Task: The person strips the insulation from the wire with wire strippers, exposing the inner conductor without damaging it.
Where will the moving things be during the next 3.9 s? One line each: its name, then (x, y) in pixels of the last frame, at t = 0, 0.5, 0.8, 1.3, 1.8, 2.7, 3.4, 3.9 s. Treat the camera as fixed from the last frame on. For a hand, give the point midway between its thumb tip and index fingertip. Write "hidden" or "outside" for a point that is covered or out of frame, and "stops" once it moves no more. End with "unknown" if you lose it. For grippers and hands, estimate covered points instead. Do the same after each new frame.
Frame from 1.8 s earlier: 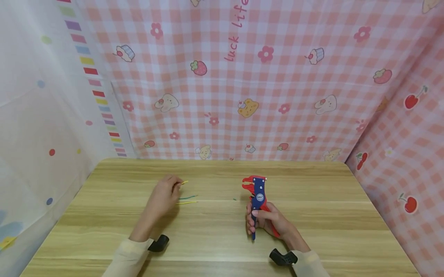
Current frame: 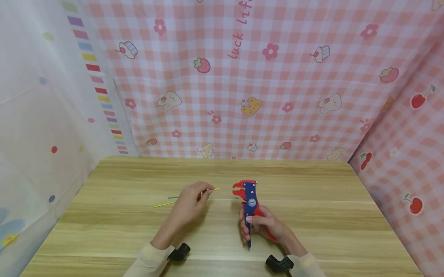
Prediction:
yellow wire: (209, 192) (212, 195) (215, 196) stops
left hand: (212, 188) (215, 194) (216, 195) (220, 195) (222, 196) (222, 197) (219, 196) (218, 197)

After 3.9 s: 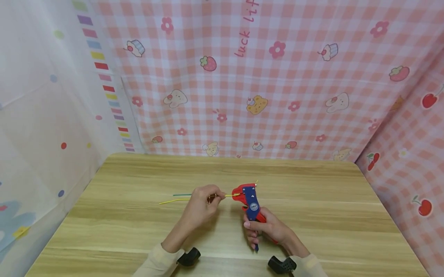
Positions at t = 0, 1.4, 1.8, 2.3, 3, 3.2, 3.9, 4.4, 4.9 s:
red and blue wire stripper: (253, 206) (255, 205) (253, 206) (253, 206) (255, 202) (257, 202) (262, 197) (277, 198) (289, 199)
yellow wire: (222, 196) (222, 199) (222, 199) (222, 198) (220, 196) (217, 195) (209, 194) (199, 200) (191, 207)
left hand: (223, 195) (223, 197) (223, 197) (223, 197) (220, 195) (218, 194) (210, 193) (201, 198) (192, 205)
right hand: (245, 220) (245, 220) (244, 221) (244, 221) (245, 216) (246, 214) (247, 207) (264, 203) (281, 202)

